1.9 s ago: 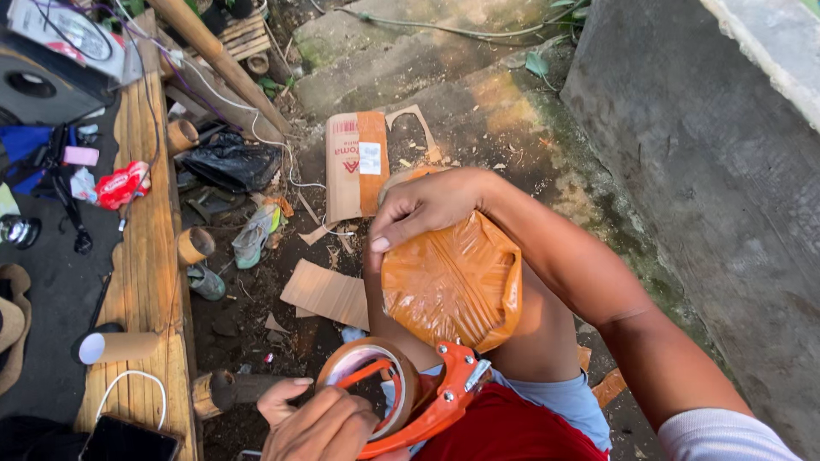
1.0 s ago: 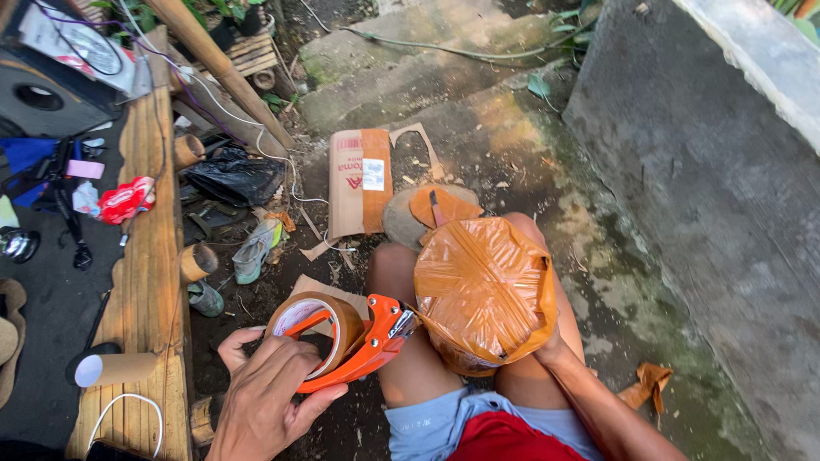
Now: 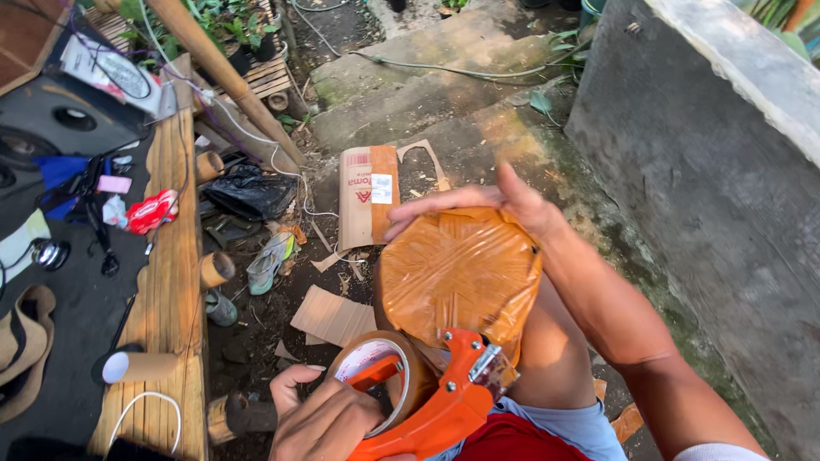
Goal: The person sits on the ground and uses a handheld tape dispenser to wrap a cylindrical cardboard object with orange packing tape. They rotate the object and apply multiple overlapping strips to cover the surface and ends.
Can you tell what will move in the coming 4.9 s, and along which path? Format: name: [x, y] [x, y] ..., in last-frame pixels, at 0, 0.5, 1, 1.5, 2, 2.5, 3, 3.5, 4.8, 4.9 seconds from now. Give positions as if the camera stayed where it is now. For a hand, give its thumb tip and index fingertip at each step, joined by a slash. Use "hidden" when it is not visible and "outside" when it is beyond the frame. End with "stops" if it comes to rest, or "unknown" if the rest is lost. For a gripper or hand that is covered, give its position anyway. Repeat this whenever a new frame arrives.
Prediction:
tape-wrapped cardboard cylinder: [459, 282] [461, 316] [475, 306] [467, 275] [469, 268] [453, 264] [467, 267] [497, 301] [519, 296] [518, 287]
orange tape dispenser with tape roll: [416, 397] [335, 414] [307, 333] [319, 320] [350, 346] [343, 361] [284, 325] [312, 278] [431, 232] [431, 232]
left hand: [395, 429]/[368, 426] outside/[271, 447] [295, 383]/[256, 359] [316, 368]/[279, 352] [340, 397]/[308, 377] [343, 421]/[302, 399] [281, 375]/[239, 353] [328, 287]/[285, 296] [455, 408]/[444, 253] [488, 369]/[463, 227]
right hand: [512, 166]/[401, 220] [489, 265]/[409, 184] [503, 257]/[429, 194] [491, 351]/[535, 218] [520, 313]/[498, 189] [456, 370]/[463, 278] [454, 320]/[474, 285] [487, 360]/[506, 337] [594, 364]/[671, 275] [593, 299]/[603, 202]

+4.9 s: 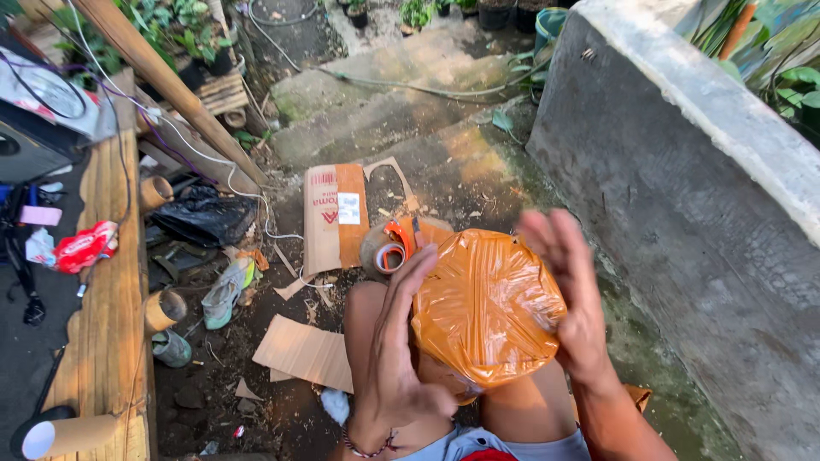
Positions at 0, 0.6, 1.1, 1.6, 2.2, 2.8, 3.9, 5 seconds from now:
tape-wrapped cardboard cylinder: [487, 311] [474, 326] [470, 353] [453, 375] [455, 350] [441, 349] [446, 361] [406, 291]
left hand: [462, 403]/[430, 252] [428, 297]/[454, 285] [434, 325]/[447, 310] [421, 368]/[407, 350] [390, 326]/[413, 310] [406, 338]/[405, 317] [412, 323]/[424, 318] [370, 244]/[336, 211]
right hand: [558, 320]/[562, 223] [540, 306]/[528, 252] [510, 324]/[500, 302] [468, 331]/[452, 328] [474, 325]/[473, 313] [465, 319]/[453, 306] [454, 302]/[444, 314] [456, 316]/[448, 237]

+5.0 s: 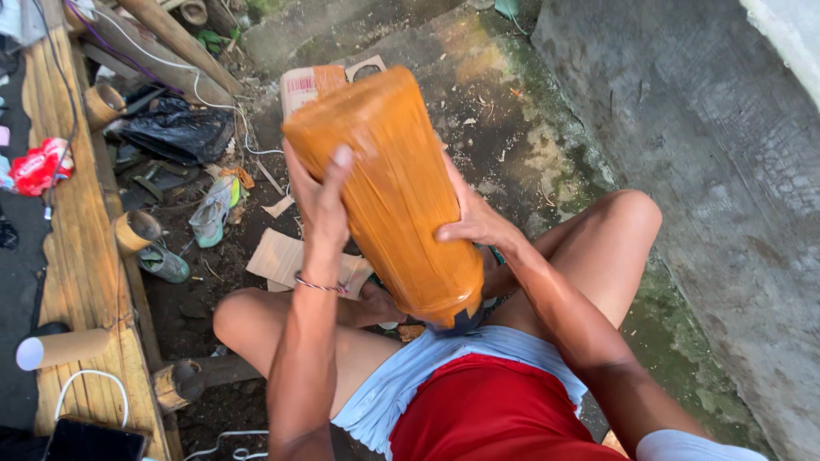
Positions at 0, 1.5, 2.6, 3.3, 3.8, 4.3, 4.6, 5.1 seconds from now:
tape-wrapped cardboard cylinder: [391, 205] [483, 207] [448, 242] [484, 231] [473, 213] stops
orange tape dispenser with tape roll: [378, 166] [378, 166] [378, 166] [378, 166] [383, 173] [368, 178] [387, 243] [463, 324]
left hand: [344, 153]/[306, 115] [432, 321]/[396, 258] [408, 291]/[411, 252] [445, 183]/[479, 191] [412, 181]/[395, 179] [361, 178]/[369, 182] [386, 275]/[390, 268] [461, 370]/[449, 345]
right hand: [445, 230]/[439, 143] [540, 221]/[484, 205] [470, 308]/[480, 229] [478, 287]/[548, 217] [476, 270]/[502, 215] [489, 278]/[511, 222] [516, 269]/[523, 240] [513, 276]/[487, 266]

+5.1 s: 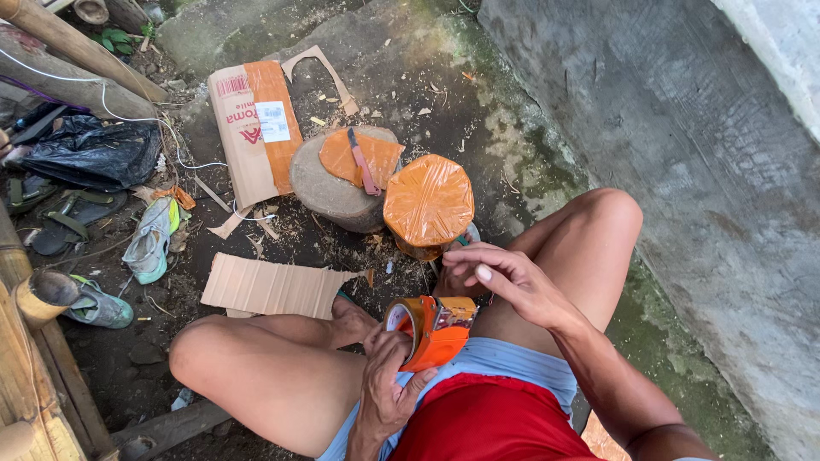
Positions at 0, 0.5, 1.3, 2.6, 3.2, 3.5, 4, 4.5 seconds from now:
tape-wrapped cardboard cylinder: [428, 206] [428, 206] [440, 204] [398, 210] [425, 201] [428, 211] [443, 211] [436, 206]
orange tape dispenser with tape roll: [429, 332] [449, 329] [437, 275] [398, 298] [371, 303] [332, 210] [361, 182] [354, 189]
left hand: [435, 369]/[421, 344] [450, 369]/[434, 351] [436, 295]/[440, 295] [399, 304]/[401, 307] [356, 323]/[369, 312] [373, 215]/[355, 213] [414, 199]/[370, 190] [413, 197]/[368, 196]
right hand: [476, 268]/[449, 259] [481, 272]/[465, 271] [473, 158]/[472, 162] [401, 213]/[390, 170] [421, 259]/[410, 200] [425, 238]/[414, 204] [454, 196]/[468, 155] [439, 227]/[459, 159]

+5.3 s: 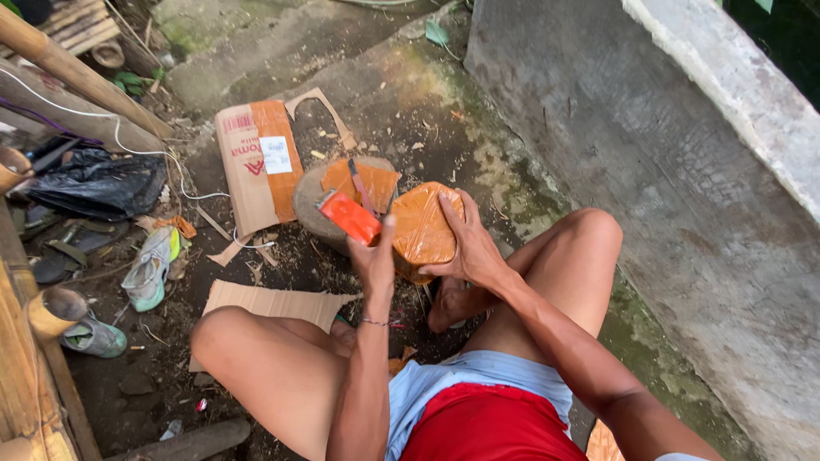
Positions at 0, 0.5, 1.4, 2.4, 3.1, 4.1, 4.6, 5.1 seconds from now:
tape-wrapped cardboard cylinder: [425, 230] [425, 224] [425, 224] [425, 224] [444, 225] [451, 238] [452, 247] [440, 243]
orange tape dispenser with tape roll: [347, 216] [364, 276] [410, 301] [406, 297] [406, 260] [410, 269] [420, 284] [400, 307]
left hand: [386, 219]/[364, 219] [355, 302]/[369, 297] [404, 330]/[401, 327] [397, 321]/[403, 315] [398, 268]/[402, 278] [402, 278]/[406, 283] [411, 296]/[410, 305] [390, 312]/[387, 322]
right hand: [423, 276]/[443, 193] [436, 258]/[434, 196] [449, 223]/[432, 235] [445, 199]/[443, 204] [443, 178]/[446, 177] [398, 193]/[412, 200] [399, 195]/[418, 191] [397, 193]/[410, 174]

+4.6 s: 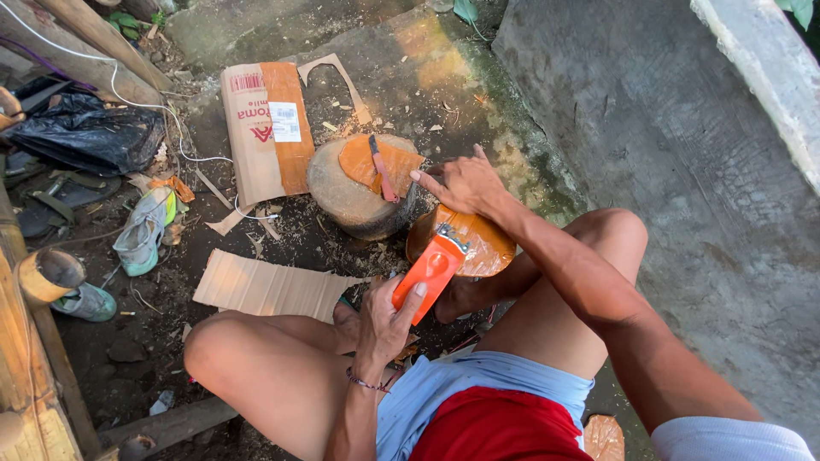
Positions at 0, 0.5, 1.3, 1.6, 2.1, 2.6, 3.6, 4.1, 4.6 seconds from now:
tape-wrapped cardboard cylinder: [469, 239] [457, 233] [470, 223] [455, 217] [465, 229] [458, 226] [452, 231] [446, 226] [430, 222]
orange tape dispenser with tape roll: [429, 273] [404, 294] [372, 244] [377, 190] [408, 192] [391, 193] [384, 216] [379, 211] [365, 210]
left hand: [421, 285]/[417, 292] [395, 298]/[390, 307] [381, 254]/[373, 257] [412, 207]/[391, 210] [443, 216]/[411, 204] [424, 206]/[404, 210] [433, 246]/[392, 230] [418, 235]/[384, 226] [398, 227]/[375, 219]
right hand: [414, 178]/[431, 175] [412, 176]/[426, 157] [415, 258]/[434, 180] [433, 249]/[449, 191] [439, 255]/[506, 190] [470, 202]/[483, 174] [457, 236]/[495, 189] [474, 205]/[475, 181] [463, 187]/[445, 176]

